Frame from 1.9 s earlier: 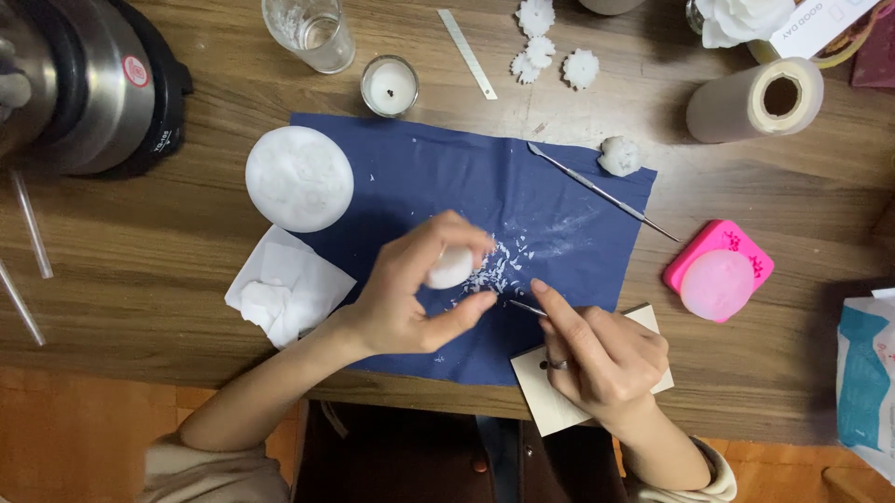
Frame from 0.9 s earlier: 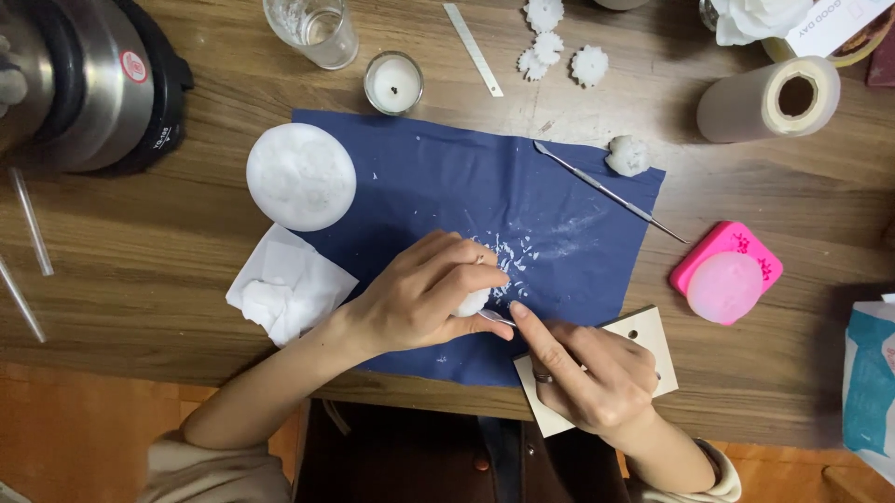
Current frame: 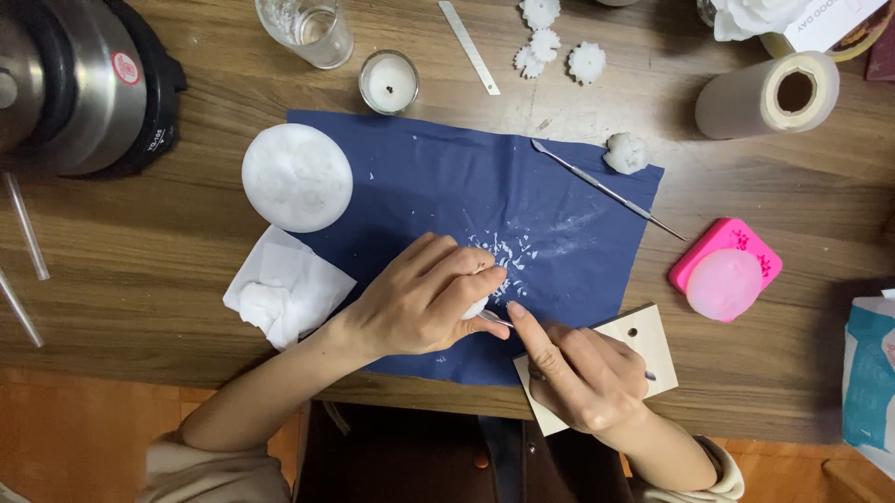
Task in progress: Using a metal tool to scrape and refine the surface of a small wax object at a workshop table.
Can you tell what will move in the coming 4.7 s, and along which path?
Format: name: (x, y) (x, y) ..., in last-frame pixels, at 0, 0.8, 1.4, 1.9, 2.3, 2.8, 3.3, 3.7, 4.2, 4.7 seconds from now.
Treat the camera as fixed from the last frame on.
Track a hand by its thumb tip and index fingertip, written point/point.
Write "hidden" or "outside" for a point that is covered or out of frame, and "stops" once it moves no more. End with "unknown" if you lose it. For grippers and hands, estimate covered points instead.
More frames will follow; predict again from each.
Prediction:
small white wax candle with wick: (471, 300) (474, 304) (475, 304) (475, 304) (473, 306) (471, 321) (464, 313) (446, 299) (455, 306) (441, 300)
left hand: (515, 337)/(495, 276) (517, 337)/(494, 275) (508, 337)/(495, 273) (505, 337)/(498, 272) (512, 354)/(504, 287) (512, 366)/(510, 295) (510, 361)/(502, 286) (499, 321)/(488, 289) (498, 343)/(500, 292) (480, 324)/(486, 294)
right hand: (546, 332)/(521, 310) (553, 328)/(519, 310) (539, 332)/(516, 310) (537, 335)/(517, 308) (548, 333)/(518, 312) (545, 347)/(513, 325) (553, 343)/(516, 326) (579, 332)/(530, 319) (561, 332)/(525, 314) (547, 330)/(532, 305)

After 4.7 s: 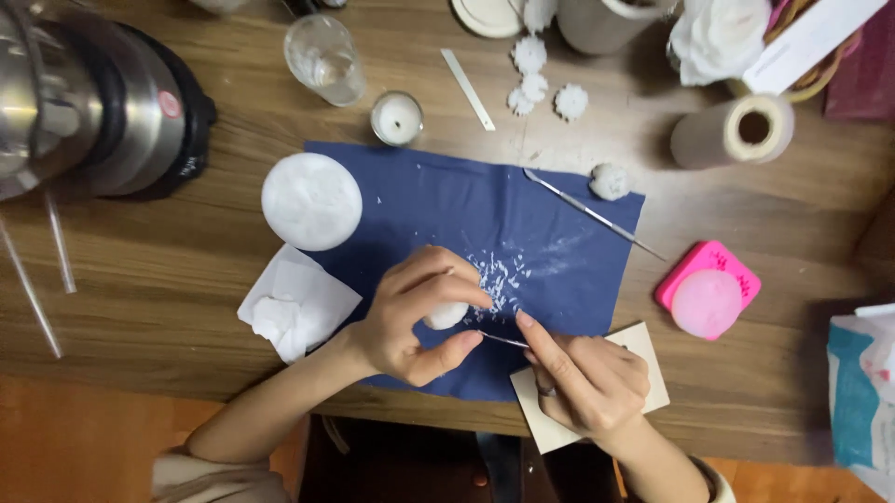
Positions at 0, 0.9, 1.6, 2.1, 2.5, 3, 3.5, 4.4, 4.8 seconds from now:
small white wax candle with wick: (445, 310) (465, 320) (463, 328) (465, 326) (466, 326) (469, 329) (470, 333) hidden hidden
left hand: (480, 332)/(485, 306) (511, 358)/(498, 310) (513, 361)/(490, 317) (516, 355)/(491, 313) (513, 351)/(486, 319) (511, 349)/(487, 323) (505, 354)/(490, 319) (497, 363)/(499, 312) (492, 361)/(499, 313)
right hand: (542, 343)/(528, 319) (560, 342)/(517, 324) (555, 345)/(516, 330) (561, 347)/(516, 328) (565, 348)/(516, 328) (561, 350)/(513, 330) (564, 349)/(511, 332) (550, 349)/(508, 330) (521, 362)/(506, 331)

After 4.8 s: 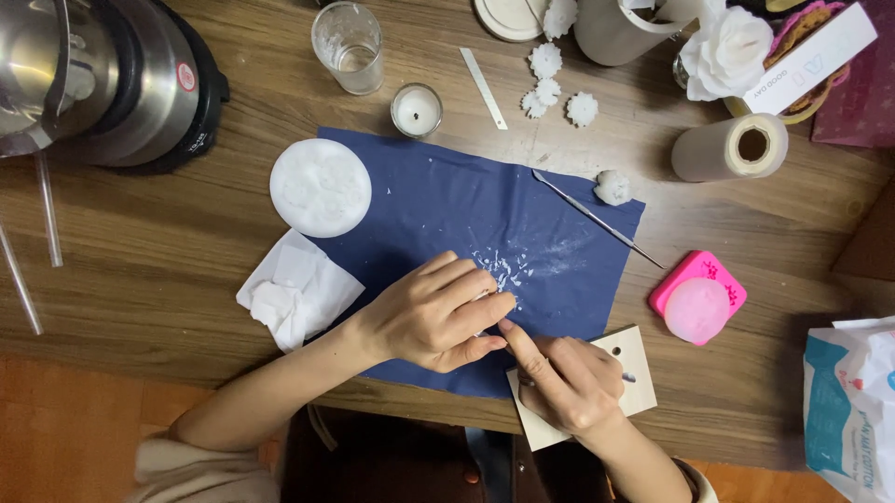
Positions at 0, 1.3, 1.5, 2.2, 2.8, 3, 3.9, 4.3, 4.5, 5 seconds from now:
small white wax candle with wick: hidden hidden hidden (482, 301) (491, 303) (498, 301) (510, 311) stops
double-ended metal carving tool: (558, 354) (555, 350) (555, 349) (575, 355) (572, 348) (583, 353) (587, 359) stops
left hand: (498, 348)/(502, 304) (496, 347)/(513, 305) (497, 345)/(512, 309) (488, 324)/(502, 296) (500, 327)/(524, 295) (505, 322)/(525, 289) (521, 304)/(530, 290) (523, 302)/(532, 294) stops
right hand: (522, 353)/(507, 323) (522, 353)/(505, 326) (537, 350)/(508, 329) (560, 341)/(526, 326) (559, 334)/(520, 320) (539, 336)/(539, 317) (572, 337)/(535, 315) (575, 345)/(532, 315) (579, 350)/(530, 314) (549, 332)/(529, 317)

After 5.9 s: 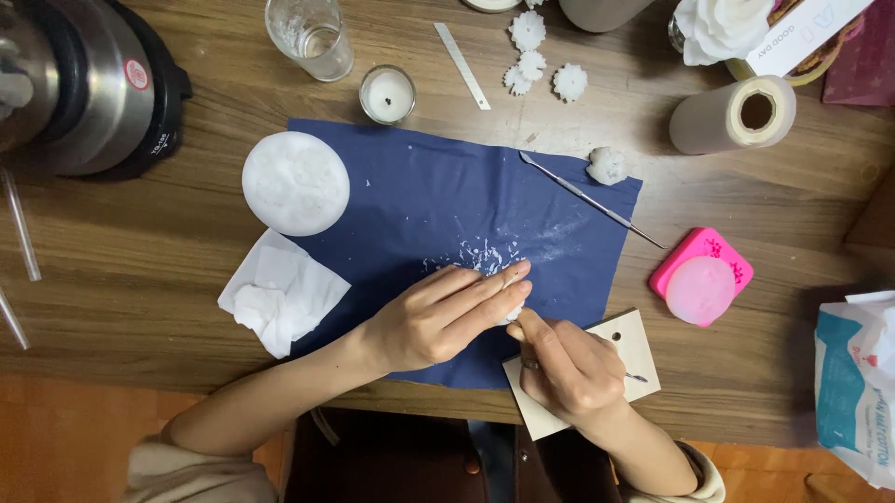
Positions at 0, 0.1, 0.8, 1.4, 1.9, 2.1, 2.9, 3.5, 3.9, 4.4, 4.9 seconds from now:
small white wax candle with wick: (508, 309) (508, 309) (486, 289) (496, 293) (498, 297) (498, 296) (502, 301) (504, 306) (496, 302) (485, 305) (494, 321)
left hand: (510, 299)/(525, 285) (514, 298)/(526, 285) (503, 305)/(502, 264) (494, 272)/(513, 264) (502, 276)/(513, 273) (507, 272)/(513, 274) (508, 288)/(516, 278) (506, 289)/(514, 287) (500, 315)/(515, 286) (489, 291)/(515, 282) (515, 313)/(522, 303)
right hand: (538, 320)/(521, 312) (542, 323)/(519, 312) (564, 321)/(519, 303) (561, 308)/(524, 291) (559, 322)/(526, 300) (567, 329)/(526, 304) (560, 341)/(526, 310) (545, 330)/(525, 314) (562, 336)/(522, 317) (536, 327)/(524, 323) (526, 339)/(524, 319)

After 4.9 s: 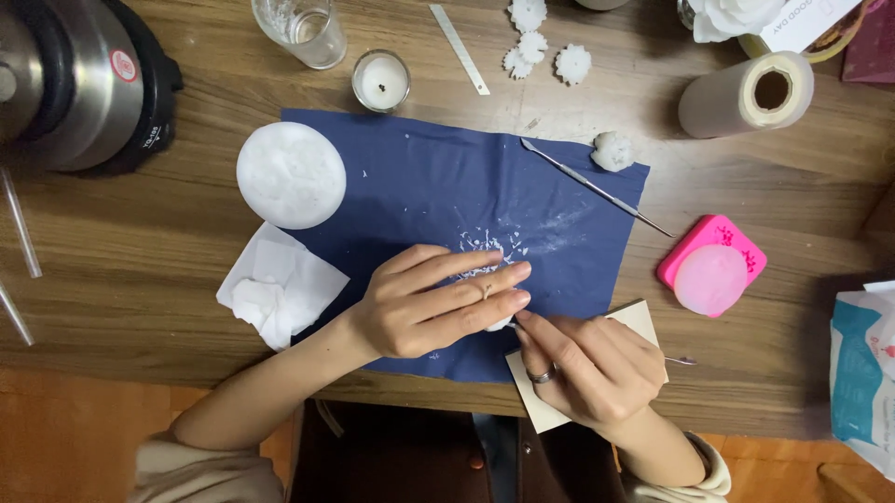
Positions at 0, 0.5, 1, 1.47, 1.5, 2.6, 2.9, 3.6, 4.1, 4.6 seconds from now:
small white wax candle with wick: (494, 314) (493, 286) (482, 282) (488, 286) (487, 286) (483, 300) (495, 306) (495, 311) stops
double-ended metal carving tool: (598, 342) (604, 335) (617, 342) (612, 333) (612, 333) (597, 326) (616, 328) (617, 335) stops
left hand: (516, 306)/(523, 296) (494, 303)/(484, 216) (493, 299)/(517, 275) (495, 300)/(514, 282) (496, 301)/(513, 284) (514, 343)/(504, 297) (503, 324)/(512, 301) (514, 343)/(508, 305) stops
right hand: (528, 333)/(526, 312) (535, 315)/(530, 299) (540, 320)/(536, 303) (545, 307)/(533, 299) (543, 303)/(531, 298) (540, 313)/(528, 316) (538, 309)/(531, 308) (537, 314)/(534, 314) stops

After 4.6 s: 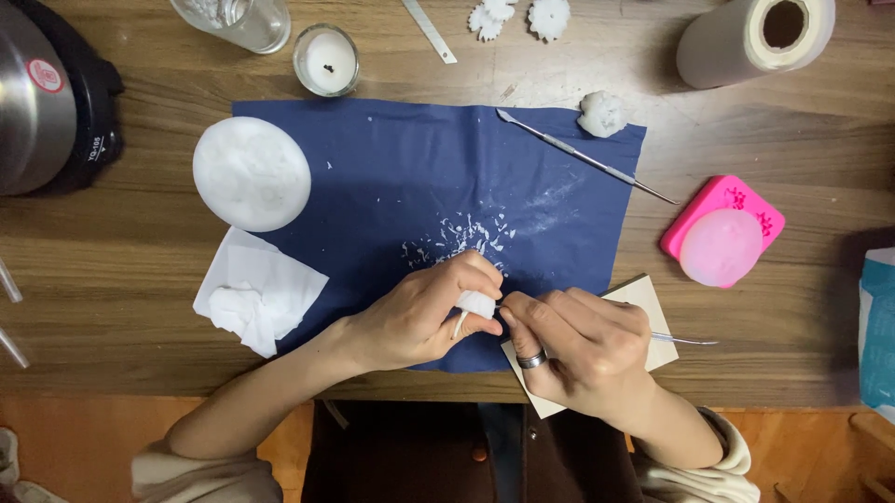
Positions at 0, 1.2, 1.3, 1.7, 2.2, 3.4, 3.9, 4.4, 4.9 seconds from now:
small white wax candle with wick: (474, 303) (471, 308) (471, 311) (460, 291) (464, 278) (476, 297) (476, 299) (473, 296) (463, 280)
left hand: (502, 331)/(492, 296) (497, 336)/(490, 301) (500, 341)/(490, 303) (458, 299)/(477, 293) (472, 300)/(493, 263) (486, 313)/(491, 287) (484, 312)/(490, 293) (481, 312)/(490, 288) (464, 293)/(484, 267)
right hand: (517, 311)/(509, 304) (510, 321)/(498, 319) (510, 327)/(498, 324) (500, 333)/(530, 337) (531, 312)/(525, 310) (516, 312)/(510, 310) (511, 317)/(502, 315) (507, 331)/(513, 337) (507, 313)/(497, 299)

